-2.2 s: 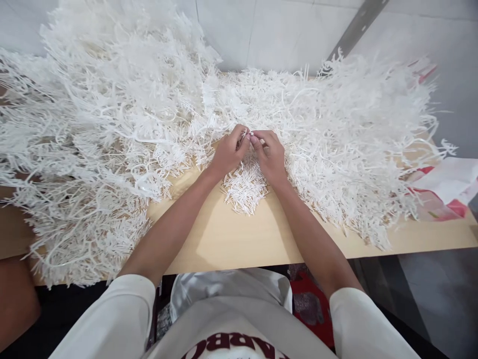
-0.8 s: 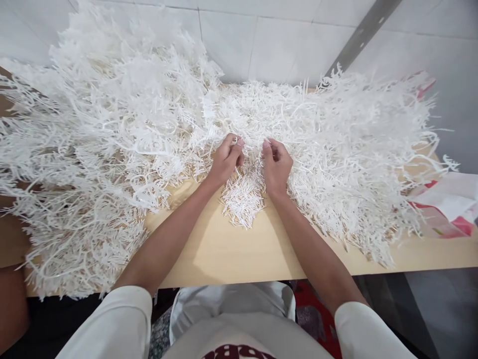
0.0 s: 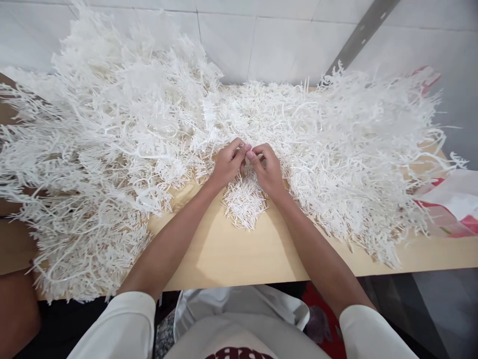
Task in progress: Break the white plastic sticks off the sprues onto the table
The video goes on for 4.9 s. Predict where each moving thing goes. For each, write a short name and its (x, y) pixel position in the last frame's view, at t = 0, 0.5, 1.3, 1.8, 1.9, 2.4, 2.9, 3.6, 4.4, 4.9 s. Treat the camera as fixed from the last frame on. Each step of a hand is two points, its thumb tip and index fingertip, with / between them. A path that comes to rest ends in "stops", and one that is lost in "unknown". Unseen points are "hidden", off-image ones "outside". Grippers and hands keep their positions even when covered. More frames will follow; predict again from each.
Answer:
white plastic sprue: (243, 148) (240, 151) (226, 138) (237, 147) (237, 147) (230, 143) (237, 149) (227, 141) (223, 141) (237, 146)
left hand: (252, 145)/(243, 157) (254, 146)/(243, 159) (239, 133)/(235, 148) (253, 147)/(241, 157) (252, 146)/(239, 158) (245, 137)/(238, 153) (253, 146)/(240, 164) (242, 135)/(235, 153) (230, 128)/(232, 145) (234, 132)/(240, 132)
right hand: (248, 153)/(248, 158) (249, 157)/(248, 165) (258, 151)/(262, 149) (244, 161)/(245, 167) (243, 162)/(245, 168) (253, 157)/(259, 163) (244, 162)/(247, 166) (245, 165)/(247, 171) (251, 156)/(258, 165) (236, 166)/(238, 161)

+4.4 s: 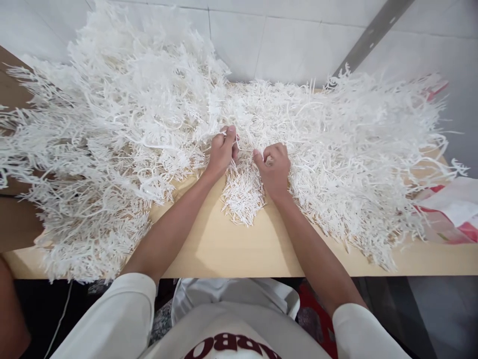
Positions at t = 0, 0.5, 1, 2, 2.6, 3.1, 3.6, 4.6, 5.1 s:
white plastic sprue: (228, 135) (241, 140) (234, 142) (258, 147) (280, 150) (285, 154) (293, 151) (283, 142) hidden
left hand: (235, 122)/(236, 139) (238, 126)/(245, 127) (250, 146)/(255, 133) (249, 143)/(253, 140) (244, 141)/(245, 127) (240, 135)/(243, 130) (230, 129)/(234, 124) (245, 138)/(245, 129) (234, 139)/(232, 122)
right hand: (254, 151)/(261, 160) (238, 161)/(241, 156) (297, 147)/(283, 138) unknown

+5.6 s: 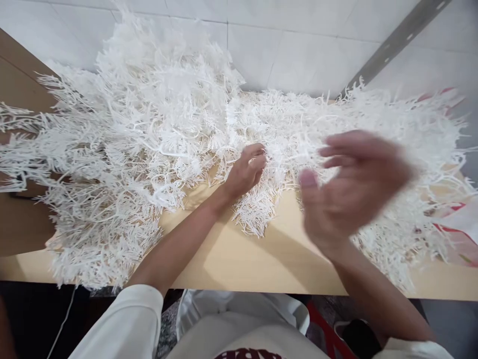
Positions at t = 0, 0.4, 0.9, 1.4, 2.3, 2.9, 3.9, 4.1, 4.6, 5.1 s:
white plastic sprue with sticks: (259, 157) (239, 152) (242, 151) (252, 153) (259, 153) (264, 149) (262, 154) (262, 154) (263, 154) (252, 153)
left hand: (260, 162)/(268, 160) (246, 149)/(239, 146) (247, 147)/(242, 143) (253, 151)/(260, 145) (265, 152)/(265, 142) (268, 152)/(267, 141) (264, 149)/(260, 145) (270, 156)/(266, 149) (264, 148)/(261, 149) (259, 148)/(256, 150)

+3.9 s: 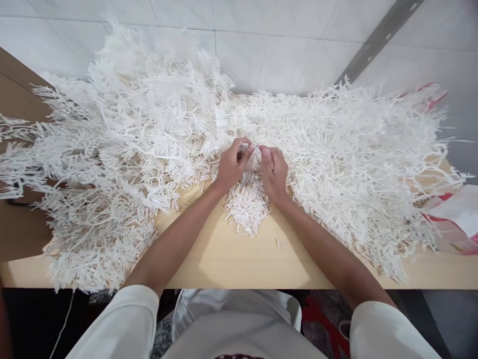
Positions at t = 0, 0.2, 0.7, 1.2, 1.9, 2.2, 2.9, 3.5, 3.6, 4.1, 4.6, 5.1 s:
white plastic sprue with sticks: (252, 154) (252, 154) (253, 153) (243, 153) (243, 152) (241, 148) (236, 146) (245, 151) (245, 151) (238, 146) (244, 152) (250, 158)
left hand: (253, 148)/(250, 145) (260, 155)/(256, 149) (253, 148)/(251, 149) (249, 148)/(247, 150) (252, 145)/(245, 148) (248, 143)/(246, 145) (245, 141)/(246, 141) (251, 145)/(250, 147) (249, 144)/(247, 147) (245, 142)/(244, 142) unknown
right hand: (261, 152)/(256, 150) (264, 151)/(260, 152) (265, 149)/(258, 146) (273, 152)/(265, 155) (263, 158)/(260, 160) (259, 151)/(253, 149) (260, 152)/(255, 147) (254, 161)/(254, 166) (252, 162)/(253, 168) (248, 158)/(246, 156) (252, 168)/(250, 171) (257, 154)/(257, 153)

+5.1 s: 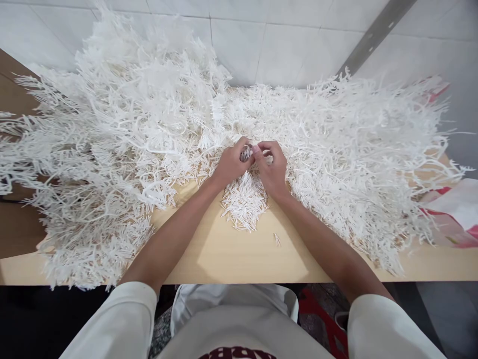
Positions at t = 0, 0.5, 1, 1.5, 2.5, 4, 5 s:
white plastic sprue with sticks: (247, 153) (251, 150) (248, 151) (240, 146) (244, 150) (224, 139) (251, 148)
left hand: (255, 154)/(252, 149) (254, 152)/(254, 149) (252, 152)/(253, 149) (246, 142)/(244, 143) (250, 147)/(249, 146) (239, 137)/(238, 144) (249, 147)/(257, 133)
right hand: (255, 148)/(255, 147) (263, 140)/(261, 157) (260, 142)/(256, 153) (263, 143)/(261, 149) (257, 148)/(261, 158) (245, 158)/(254, 170) (255, 145)/(257, 151)

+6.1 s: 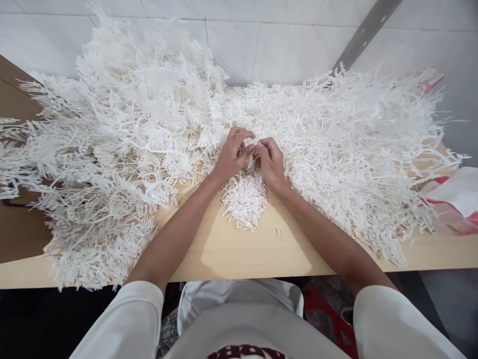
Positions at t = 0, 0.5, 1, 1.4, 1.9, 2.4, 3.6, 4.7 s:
white plastic sprue with sticks: (250, 144) (252, 144) (249, 146) (235, 135) (249, 144) (249, 149) (240, 139) (249, 141)
left hand: (256, 145)/(255, 137) (257, 146)/(253, 136) (255, 146)/(253, 146) (244, 140)/(243, 138) (252, 145)/(254, 142) (252, 144)/(248, 148) (238, 136)/(245, 134) (254, 146)/(250, 142)
right hand: (258, 141)/(257, 148) (260, 141)/(259, 145) (256, 141)/(256, 148) (275, 137)/(264, 139) (254, 143)/(255, 153) (259, 150)/(258, 160) (265, 142)/(259, 141) (251, 147)/(253, 145)

